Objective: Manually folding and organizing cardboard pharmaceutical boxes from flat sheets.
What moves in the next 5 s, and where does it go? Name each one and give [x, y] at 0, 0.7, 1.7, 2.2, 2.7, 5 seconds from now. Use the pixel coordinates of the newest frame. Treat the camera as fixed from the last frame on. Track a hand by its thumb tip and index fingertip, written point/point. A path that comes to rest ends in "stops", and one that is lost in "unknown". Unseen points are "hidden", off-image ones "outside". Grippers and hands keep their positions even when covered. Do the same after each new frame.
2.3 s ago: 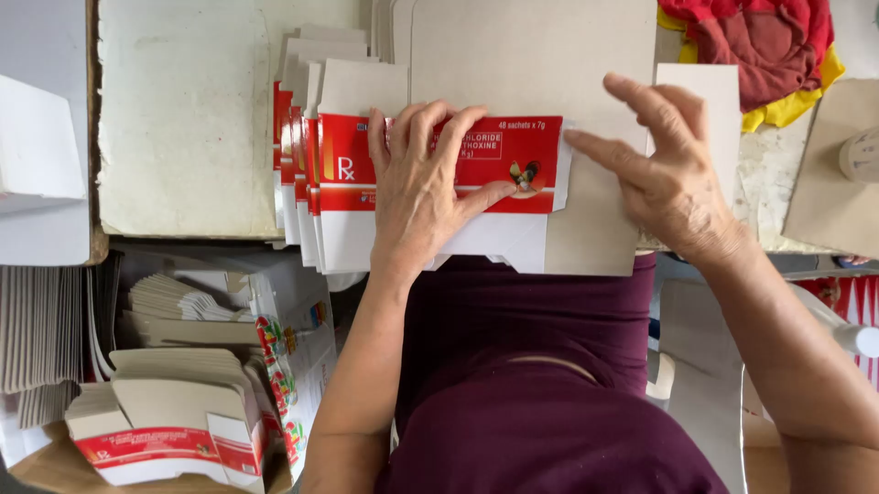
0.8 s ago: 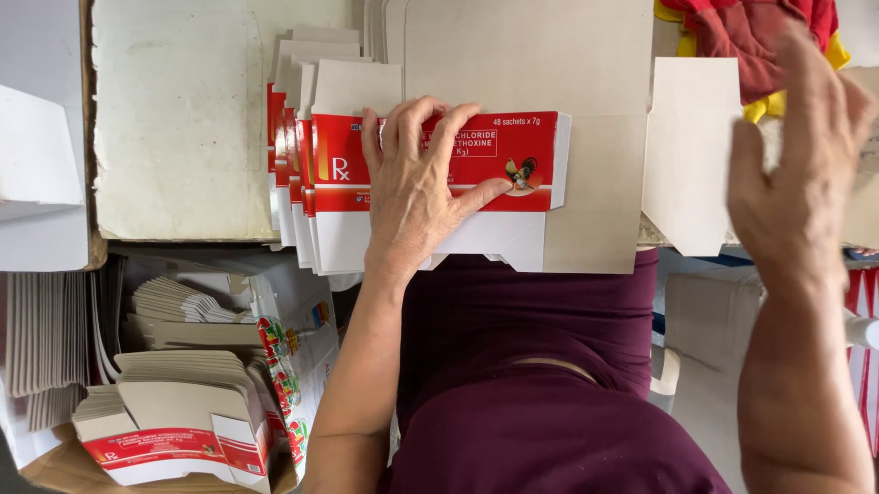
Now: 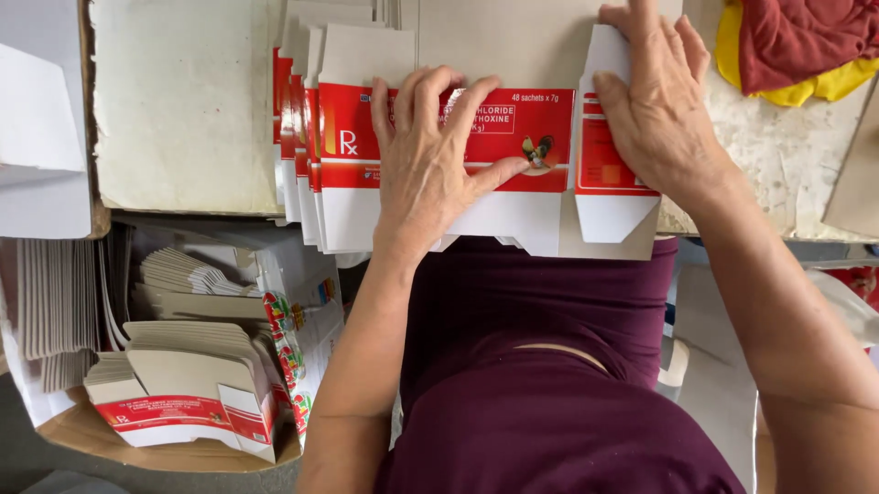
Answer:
red and white cardboard medicine carton: [505, 121] [495, 121] [494, 120] [495, 123] [490, 123] [481, 118]
left hand: [529, 172]/[493, 86] [524, 169]/[488, 84] [524, 169]/[491, 85] [524, 172]/[484, 69] [565, 244]/[581, 216] [560, 246]/[577, 221]
right hand: [611, 78]/outside [577, 89]/[604, 18] [566, 90]/[576, 18] [579, 91]/[578, 38] [577, 93]/[593, 15] outside

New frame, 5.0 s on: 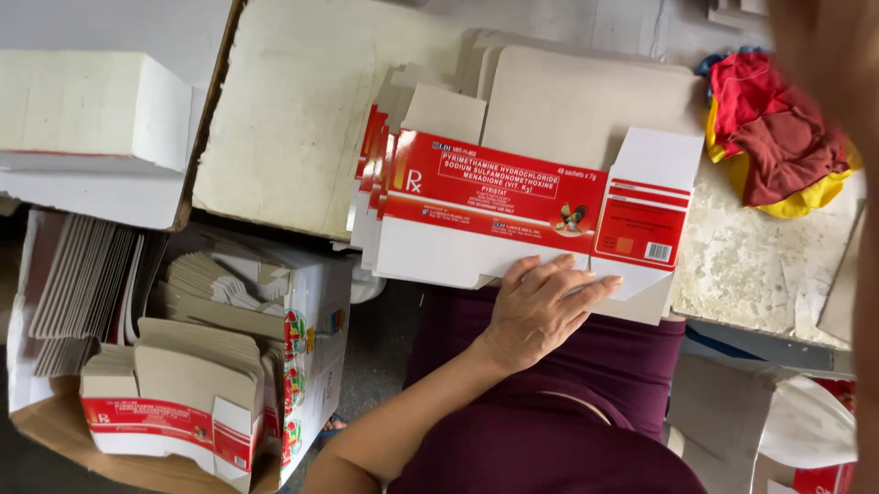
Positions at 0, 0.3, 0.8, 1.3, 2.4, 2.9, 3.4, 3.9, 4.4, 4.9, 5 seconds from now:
red and white cardboard medicine carton: hidden [564, 203] [552, 189] [536, 191] [567, 200] [565, 197] [571, 196] [573, 199] [576, 197] [593, 188] [592, 188]
left hand: [594, 305]/[616, 283] [587, 298]/[593, 279] [572, 315]/[581, 303] [324, 248]/[313, 222] [477, 188]/[457, 133] [476, 189]/[459, 135] [597, 232]/[575, 154] [600, 244]/[580, 169] [601, 244]/[581, 170] [621, 234]/[602, 164] [619, 237]/[603, 167]
right hand: [758, 39]/outside [636, 331]/[606, 297] [582, 239]/[592, 177] [575, 247]/[582, 180] [605, 216]/[652, 144] [603, 217]/[652, 148] [602, 219]/[657, 140] [663, 239]/[632, 206] [670, 220]/[639, 193] outside outside

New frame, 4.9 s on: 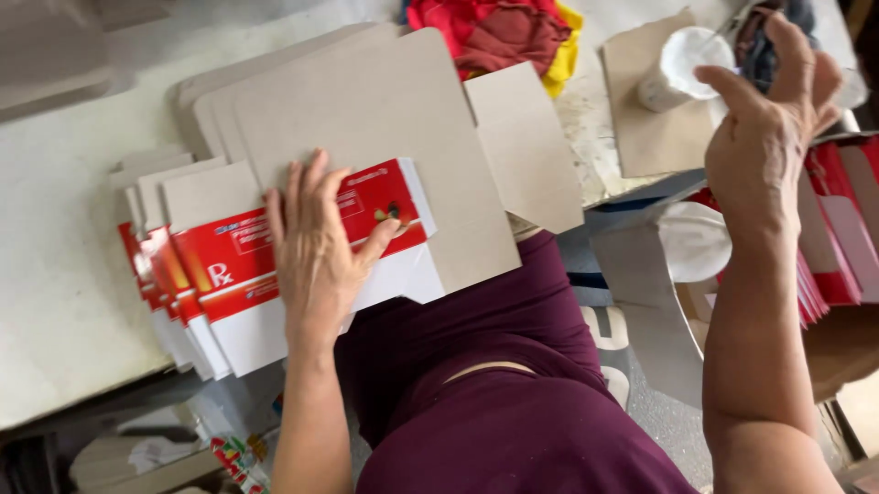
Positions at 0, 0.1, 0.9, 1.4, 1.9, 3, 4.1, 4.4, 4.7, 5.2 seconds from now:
red and white cardboard medicine carton: [346, 195] [344, 196] [339, 203] [337, 205] [338, 207] [338, 206] [326, 218] stops
left hand: [401, 221]/[339, 166] [401, 224]/[341, 169] [393, 232]/[324, 174] [390, 232]/[325, 177] [391, 237]/[323, 180] [390, 235]/[322, 178] [386, 233]/[321, 180] [380, 234]/[314, 179] stops
right hand: [754, 118]/[706, 98] [742, 104]/[694, 94] [463, 223]/[417, 236] [458, 220]/[414, 240] [442, 191]/[404, 212] [458, 117]/[412, 92] [376, 170]/[351, 117] [375, 170]/[361, 116] [373, 173]/[354, 121] [374, 171]/[347, 127]

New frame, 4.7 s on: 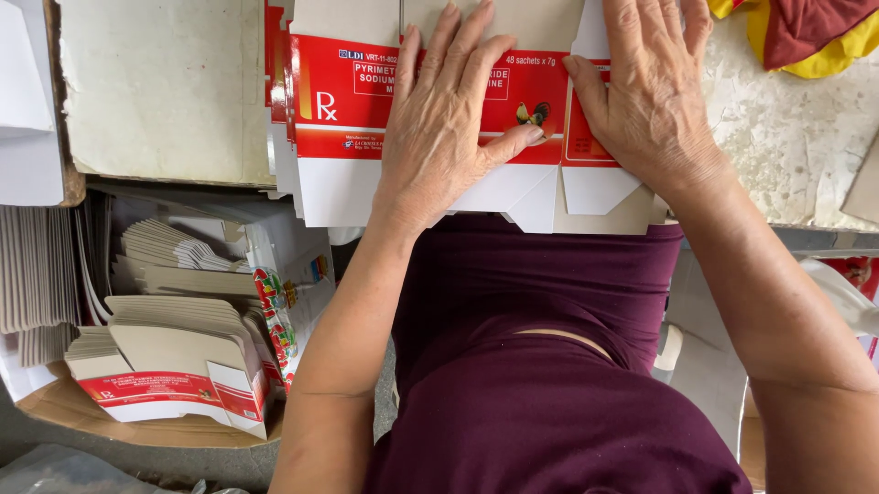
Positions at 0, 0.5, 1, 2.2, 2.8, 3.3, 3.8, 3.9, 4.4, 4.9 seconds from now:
red and white cardboard medicine carton: [492, 89] [495, 87] [490, 83] [483, 82] [481, 90] [476, 89] [471, 81] [476, 79] hidden hidden
red and white cardboard medicine carton: hidden hidden hidden hidden hidden hidden hidden hidden [486, 98] [449, 97]
red, yellow and blue cloth bundle: [810, 25] [810, 25] [810, 25] [617, 128] outside outside stops
left hand: [543, 137]/[510, 40] [542, 137]/[510, 30] [549, 237]/[541, 194] [560, 227]/[570, 197] [553, 233]/[563, 201] [550, 240]/[558, 200] [548, 239]/[559, 199] [543, 230]/[560, 194] [528, 230]/[527, 204] [254, 236]/[191, 214]
right hand: [578, 63]/outside [581, 62]/outside [579, 53]/outside [568, 172]/[566, 67] outside unknown

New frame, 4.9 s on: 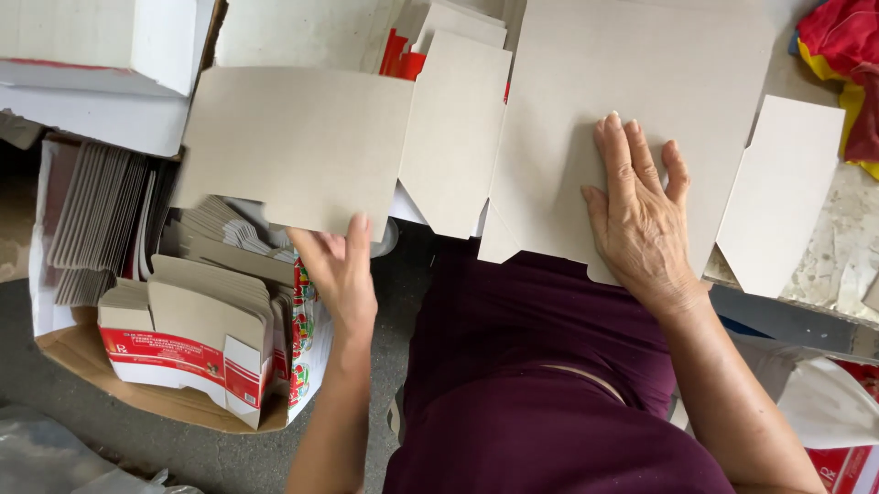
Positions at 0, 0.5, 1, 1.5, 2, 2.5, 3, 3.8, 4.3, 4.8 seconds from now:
red and white cardboard medicine carton: [549, 137] [582, 156] [583, 149] [584, 144] [622, 133] [627, 148] [590, 145] stops
left hand: [356, 218]/[309, 189] [477, 183]/[462, 108] [477, 135]/[450, 67] [487, 138]/[453, 70] [631, 186]/[628, 104] [631, 192]/[622, 111] [603, 190]/[587, 100] [607, 193]/[594, 110] stops
right hand: [590, 189]/[616, 122] [620, 175]/[707, 78] [607, 175]/[676, 96] [611, 170]/[673, 96] [749, 184]/[819, 116] outside [690, 209]/[686, 184] [687, 165]/[674, 140] [680, 182]/[657, 169] [689, 245]/[669, 233]

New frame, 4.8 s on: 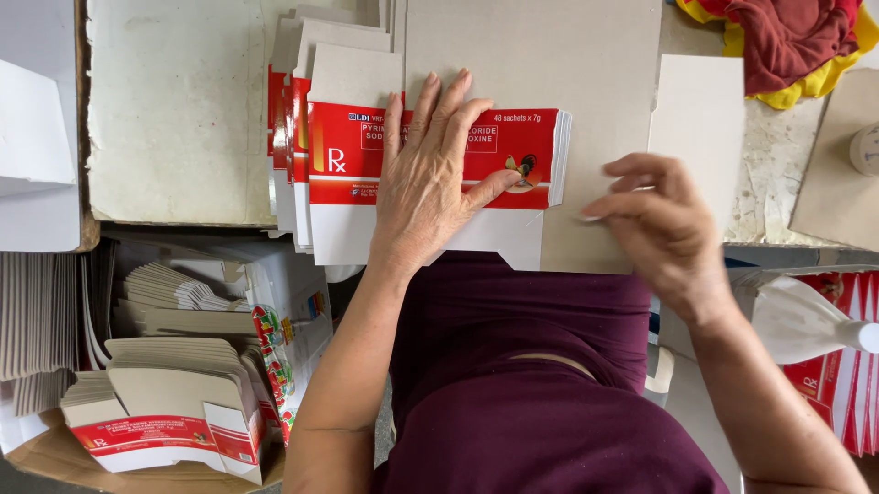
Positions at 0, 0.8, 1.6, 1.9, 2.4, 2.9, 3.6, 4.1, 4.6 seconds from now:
red and white cardboard medicine carton: [494, 137] [471, 128] [469, 130] [471, 127] [461, 130] [453, 135] [458, 133] [458, 139] [456, 132]
red, yellow and blue cloth bundle: [786, 38] [786, 38] [786, 38] [786, 38] [786, 38] [786, 38] [584, 103] [589, 95] [587, 128]
left hand: [523, 185]/[489, 101] [506, 173]/[469, 92] [512, 167]/[473, 90] [511, 166]/[474, 86] [547, 277]/[528, 184] [531, 248]/[538, 236] [537, 248]/[544, 237] stops
right hand: [612, 224]/[587, 219] [573, 94]/[607, 1] [537, 120]/[552, 36] [536, 122]/[547, 43] [527, 129]/[547, 49] [699, 46]/outside [548, 122]/[540, 30] [570, 98]/outside [523, 148]/[499, 70]

